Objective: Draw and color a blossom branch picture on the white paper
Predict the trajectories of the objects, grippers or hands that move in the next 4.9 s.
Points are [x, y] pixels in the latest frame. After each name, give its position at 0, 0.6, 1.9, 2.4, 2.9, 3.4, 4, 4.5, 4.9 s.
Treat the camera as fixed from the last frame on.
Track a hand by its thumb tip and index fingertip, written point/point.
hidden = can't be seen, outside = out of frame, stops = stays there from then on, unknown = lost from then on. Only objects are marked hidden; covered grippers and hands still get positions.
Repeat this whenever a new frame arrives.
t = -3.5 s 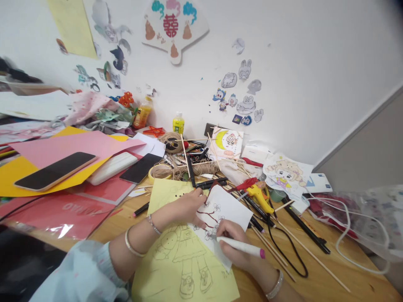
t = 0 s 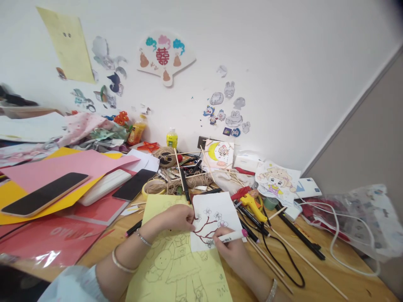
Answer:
white paper with blossom branch drawing: [215, 220] [214, 220] [208, 208] [186, 247] [191, 273] [191, 276] stops
white marker with pink end: [229, 237] [230, 238] [257, 233] [255, 226] [232, 237] [226, 243] [226, 245] stops
left hand: [191, 229]/[186, 226] [189, 228]/[186, 225] [194, 193]/[195, 198] [187, 211]/[183, 215] [196, 229]/[199, 230] [199, 233]/[200, 231] stops
right hand: [215, 237]/[215, 244] [214, 239]/[213, 245] [240, 215]/[235, 209] [243, 210]/[237, 207] [214, 235]/[213, 236] [211, 239]/[209, 242] [211, 240]/[209, 243] [210, 242]/[207, 244] [209, 243]/[206, 244]

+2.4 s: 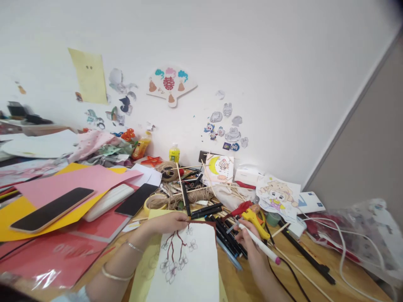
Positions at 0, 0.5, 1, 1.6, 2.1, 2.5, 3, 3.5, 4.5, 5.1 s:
white paper with blossom branch drawing: [188, 267] [192, 297] [192, 301] outside [191, 301] outside outside outside outside outside
white marker with pink end: [258, 243] [234, 256] [228, 262] [228, 265] [228, 267] [228, 267] [228, 267] [230, 276] [233, 273] [232, 274]
left hand: [189, 227]/[185, 231] [198, 247]/[201, 248] [201, 251]/[201, 250] stops
right hand: [245, 226]/[240, 222] [216, 254]/[215, 255] [213, 258]/[211, 262] [213, 259]/[211, 263] [212, 262]/[209, 264] [212, 263]/[208, 264] [213, 264]/[209, 267] [213, 270]/[209, 269] [217, 269]/[213, 269] [218, 268]/[213, 270]

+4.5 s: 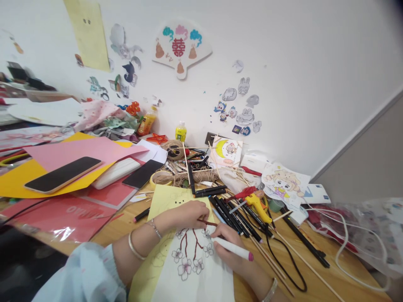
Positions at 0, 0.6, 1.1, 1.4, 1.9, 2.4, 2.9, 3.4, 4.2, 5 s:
white paper with blossom branch drawing: [195, 269] [194, 269] [194, 269] [194, 269] [196, 267] [203, 248] [207, 221] [184, 233] [186, 255] [187, 256]
white marker with pink end: [232, 247] [232, 248] [233, 246] [234, 246] [238, 242] [248, 236] [253, 227] [242, 240] [234, 240] [233, 247]
left hand: [204, 226]/[203, 223] [204, 226]/[204, 224] [204, 226]/[204, 223] [204, 226]/[204, 224] [200, 230]/[202, 225] [200, 211]/[195, 213] [191, 198]/[190, 198] [186, 198]/[187, 199] [191, 219]/[185, 220] [190, 220]/[185, 220]
right hand: [218, 243]/[214, 242] [218, 242]/[214, 243] [219, 240]/[216, 241] [219, 238]/[215, 239] [222, 231]/[218, 228] [232, 216]/[228, 216] [240, 212]/[240, 206] [228, 227]/[223, 215] [220, 229]/[220, 236] [219, 232]/[221, 241]

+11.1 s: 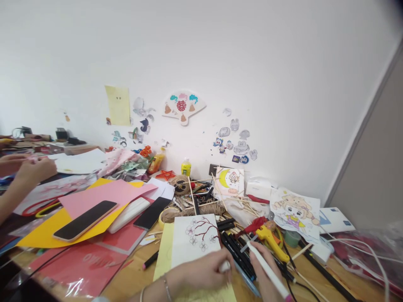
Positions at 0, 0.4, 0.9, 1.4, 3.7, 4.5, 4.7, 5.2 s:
white paper with blossom branch drawing: [195, 240] [195, 240] [195, 240] [195, 240] [197, 252] [209, 256] stops
white marker with pink end: [268, 271] [264, 262] [252, 272] [246, 269] [190, 214] [195, 217] [198, 221] [199, 225]
white marker cap: [224, 267] [228, 275] [228, 275] [225, 267] hidden hidden hidden hidden
light blue pen: [247, 279] [247, 279] [247, 279] [247, 279] [243, 264] [265, 269] [247, 270] [222, 266]
left hand: [226, 274]/[230, 267] [238, 297]/[230, 269] [242, 288]/[230, 276] [236, 270]/[230, 278] [186, 221]/[185, 223] [195, 228]/[191, 230] [197, 232]/[194, 233] [196, 237]/[193, 238]
right hand: [253, 252]/[250, 248] [255, 252]/[249, 265] [239, 263]/[237, 278] [256, 250]/[253, 257] [258, 278]/[248, 269] [257, 268]/[256, 268] [252, 263]/[232, 258] [210, 263]/[207, 265]

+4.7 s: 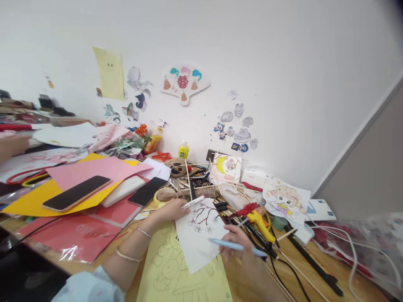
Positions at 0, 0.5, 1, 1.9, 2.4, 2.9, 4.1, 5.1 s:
light blue pen: [237, 247] [213, 243] [219, 248] [218, 251] [219, 249] [218, 250] [219, 246] [231, 236]
right hand: [243, 242]/[224, 236] [202, 239]/[199, 241] [199, 246]/[203, 253] [202, 247]/[210, 257] [203, 247]/[210, 259] [201, 249]/[209, 261] [203, 247]/[212, 256] [213, 232]/[216, 242]

